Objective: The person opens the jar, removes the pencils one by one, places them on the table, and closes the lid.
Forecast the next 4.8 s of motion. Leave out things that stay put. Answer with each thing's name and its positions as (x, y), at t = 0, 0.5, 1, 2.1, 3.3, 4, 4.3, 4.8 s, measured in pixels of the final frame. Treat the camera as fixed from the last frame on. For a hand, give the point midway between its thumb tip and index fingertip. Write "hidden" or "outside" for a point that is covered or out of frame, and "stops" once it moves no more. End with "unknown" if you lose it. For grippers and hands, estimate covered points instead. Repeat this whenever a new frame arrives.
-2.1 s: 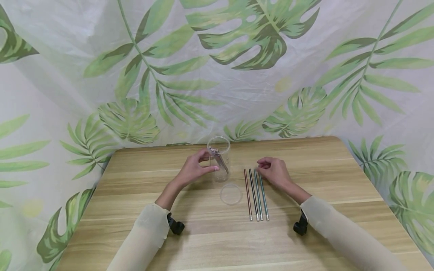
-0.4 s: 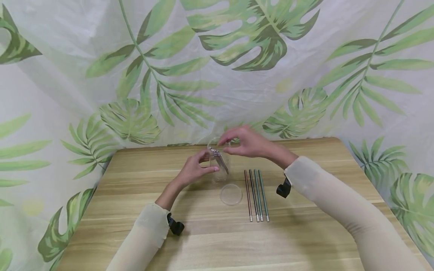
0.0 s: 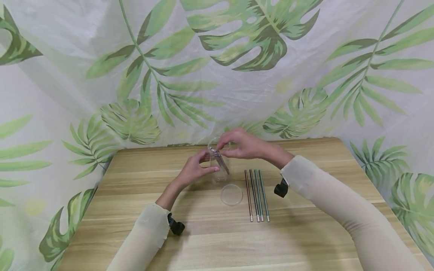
dark blue pencil: (221, 163) (221, 163) (221, 163) (221, 160) (219, 156) (220, 146) (224, 141) (228, 133)
right hand: (211, 153) (210, 152) (210, 151) (206, 148) (207, 143) (215, 128) (221, 123) (229, 112)

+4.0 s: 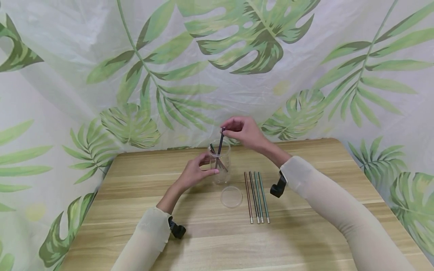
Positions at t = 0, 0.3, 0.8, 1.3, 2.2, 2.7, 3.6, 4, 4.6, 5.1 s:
dark blue pencil: (220, 148) (223, 144) (227, 135) (235, 124) (256, 124) (266, 135) (274, 166) (273, 178) (270, 193) (269, 196)
right hand: (214, 131) (220, 125) (228, 114) (239, 102) (259, 101) (264, 112) (264, 142) (262, 153) (258, 169) (256, 172)

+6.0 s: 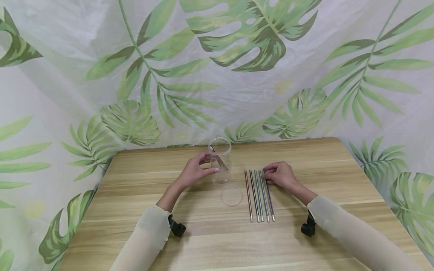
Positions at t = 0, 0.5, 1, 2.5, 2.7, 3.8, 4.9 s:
right hand: (255, 173) (255, 173) (255, 173) (230, 143) (224, 141) (206, 145) (204, 147)

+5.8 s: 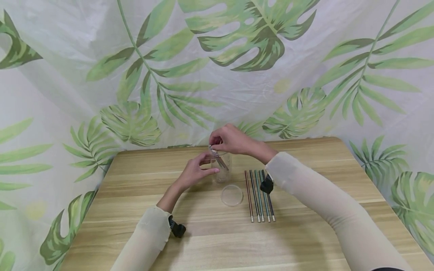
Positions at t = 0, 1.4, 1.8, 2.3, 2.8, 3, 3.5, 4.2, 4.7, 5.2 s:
teal pencil: (219, 160) (216, 150) (218, 147) (222, 139) (230, 127) (235, 123) (249, 122) (266, 141) (274, 151) (278, 168)
right hand: (203, 147) (210, 132) (217, 126) (224, 121) (235, 109) (242, 104) (255, 100) (260, 114) (264, 126) (266, 143)

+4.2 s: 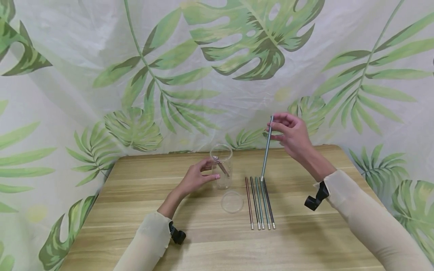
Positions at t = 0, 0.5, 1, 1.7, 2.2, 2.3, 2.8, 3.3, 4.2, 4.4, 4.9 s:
teal pencil: (267, 148) (275, 158) (278, 175) (280, 190) (277, 197) (276, 197) (275, 200) stops
right hand: (261, 121) (265, 133) (266, 150) (266, 164) (263, 172) (263, 173) (261, 176) (260, 178) (260, 179) (259, 179) (261, 174)

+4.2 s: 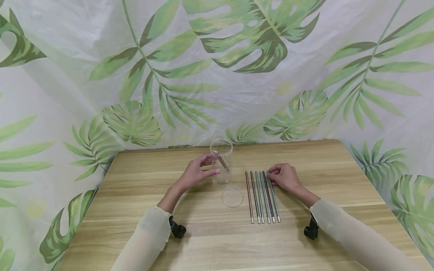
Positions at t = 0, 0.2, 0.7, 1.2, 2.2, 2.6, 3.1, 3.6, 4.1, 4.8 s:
right hand: (259, 173) (259, 173) (261, 168) (249, 155) (218, 144) (214, 150) (212, 151) stops

